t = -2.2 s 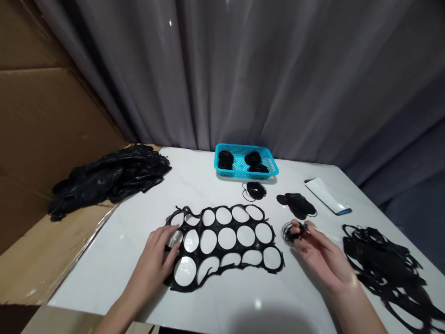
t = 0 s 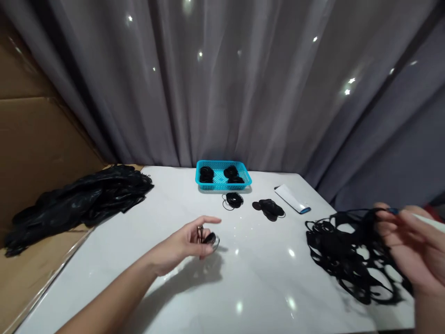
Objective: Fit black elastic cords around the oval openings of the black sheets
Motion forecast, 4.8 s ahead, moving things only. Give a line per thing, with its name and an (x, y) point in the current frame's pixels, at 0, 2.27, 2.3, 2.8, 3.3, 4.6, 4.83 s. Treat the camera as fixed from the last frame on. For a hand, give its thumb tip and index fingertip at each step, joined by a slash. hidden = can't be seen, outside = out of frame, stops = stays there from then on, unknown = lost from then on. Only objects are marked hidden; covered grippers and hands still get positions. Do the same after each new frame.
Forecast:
white pen-shaped tool: (430, 222) (287, 239) (286, 240) (222, 239) (223, 232) (190, 194) (193, 189)
black mesh sheet with ovals: hidden hidden hidden (199, 237) (199, 233) (146, 191) (134, 196)
left hand: (210, 254)/(220, 223) (156, 181)/(156, 179) (165, 192)/(167, 191) (181, 216)/(190, 207) (186, 207)/(188, 200) (98, 171)/(96, 175) (80, 177)/(78, 180)

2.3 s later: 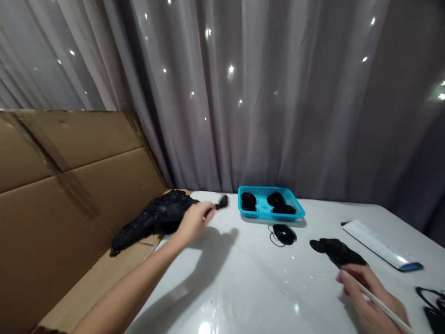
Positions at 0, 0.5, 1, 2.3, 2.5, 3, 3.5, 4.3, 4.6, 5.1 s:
white pen-shaped tool: (379, 303) (275, 277) (275, 268) (238, 219) (242, 214) (315, 316) (305, 318) hidden outside (335, 265)
black mesh sheet with ovals: hidden (248, 268) (247, 263) (200, 213) (193, 217) (214, 327) (234, 272) outside outside (279, 287)
left hand: (216, 214)/(217, 213) (228, 239)/(237, 232) (232, 231)/(233, 223) (170, 193)/(168, 196) (163, 199)/(160, 200) (188, 304)/(182, 288) (226, 224)/(224, 217) (248, 320)/(237, 293) (240, 284)/(231, 283) (238, 239)/(236, 233)
right hand: (337, 270)/(337, 269) (266, 262)/(271, 263) (273, 252)/(278, 253) (235, 205)/(243, 209) (237, 200)/(246, 205) (292, 273)/(300, 289) (294, 279)/(293, 289) outside outside (321, 249)/(342, 259)

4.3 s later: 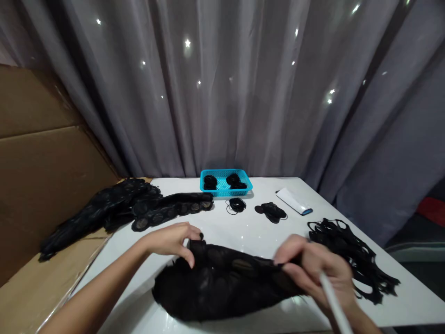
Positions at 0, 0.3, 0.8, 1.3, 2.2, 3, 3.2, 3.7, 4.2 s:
white pen-shaped tool: (334, 302) (365, 253) (267, 222) (287, 212) (276, 212) (276, 213) (275, 213) (276, 213) hidden
black mesh sheet with ovals: (226, 281) (254, 264) (231, 248) (227, 246) stops
left hand: (201, 273)/(193, 258) (195, 247)/(188, 251) (199, 219)/(197, 215) (255, 256)/(259, 232) (226, 214)/(232, 212) (251, 261)/(256, 232) (245, 264)/(250, 236) (256, 263)/(256, 236) (253, 264)/(257, 238)
right hand: (283, 268)/(316, 291) (310, 215)/(335, 228) (260, 213)/(272, 217) (269, 207)/(264, 213) (265, 219)/(269, 221) (265, 218)/(267, 221) (265, 219)/(267, 221) (265, 219)/(266, 220) (274, 210)/(273, 214)

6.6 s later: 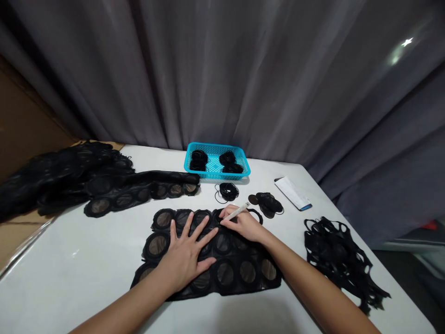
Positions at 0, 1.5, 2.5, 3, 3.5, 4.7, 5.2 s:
white pen-shaped tool: (235, 213) (215, 215) (232, 199) (195, 217) (195, 215) (175, 217) (173, 220)
left hand: (212, 255)/(219, 230) (198, 261)/(202, 234) (197, 262)/(202, 234) (182, 264)/(182, 236) (181, 265)/(182, 236) (165, 273)/(164, 245) (164, 272)/(164, 245)
right hand: (222, 221)/(224, 223) (200, 221)/(201, 225) (220, 197)/(217, 204) (182, 223)/(182, 228) (181, 226)/(186, 229) (162, 228)/(161, 231) (157, 234)/(157, 238)

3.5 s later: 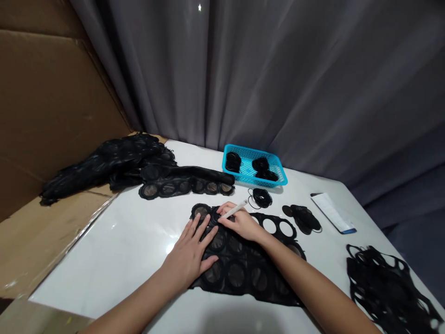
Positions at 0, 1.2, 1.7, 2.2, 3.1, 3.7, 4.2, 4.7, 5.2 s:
white pen-shaped tool: (233, 211) (215, 209) (213, 211) (236, 203) (241, 206) (245, 208) (237, 238) (234, 238) (269, 222)
left hand: (215, 255)/(218, 228) (203, 258)/(204, 232) (202, 257)/(203, 232) (200, 259)/(200, 236) (192, 277)/(194, 254) (191, 276)/(194, 254) (208, 278)/(216, 256) (207, 279)/(216, 256) (209, 276)/(215, 257)
right hand: (219, 218)/(224, 222) (203, 216)/(202, 219) (198, 221)/(198, 224) (222, 200)/(219, 203) unknown

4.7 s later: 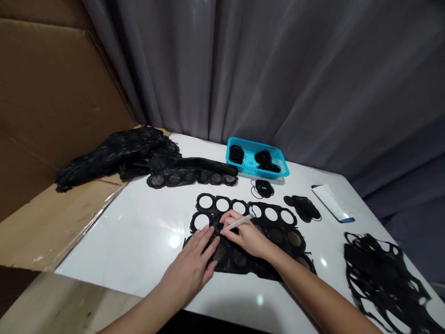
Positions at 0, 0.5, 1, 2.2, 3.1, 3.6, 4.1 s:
white pen-shaped tool: (238, 223) (271, 208) (258, 223) (283, 227) (278, 227) (267, 250) outside
left hand: (212, 259)/(221, 238) (215, 256)/(220, 240) (227, 257)/(241, 241) (247, 256)/(262, 238) unknown
right hand: (222, 232)/(226, 237) (253, 203)/(250, 205) (243, 230)/(245, 236) (264, 230)/(262, 233) (262, 233)/(267, 238) (262, 232)/(257, 234) (383, 252)/(380, 259)

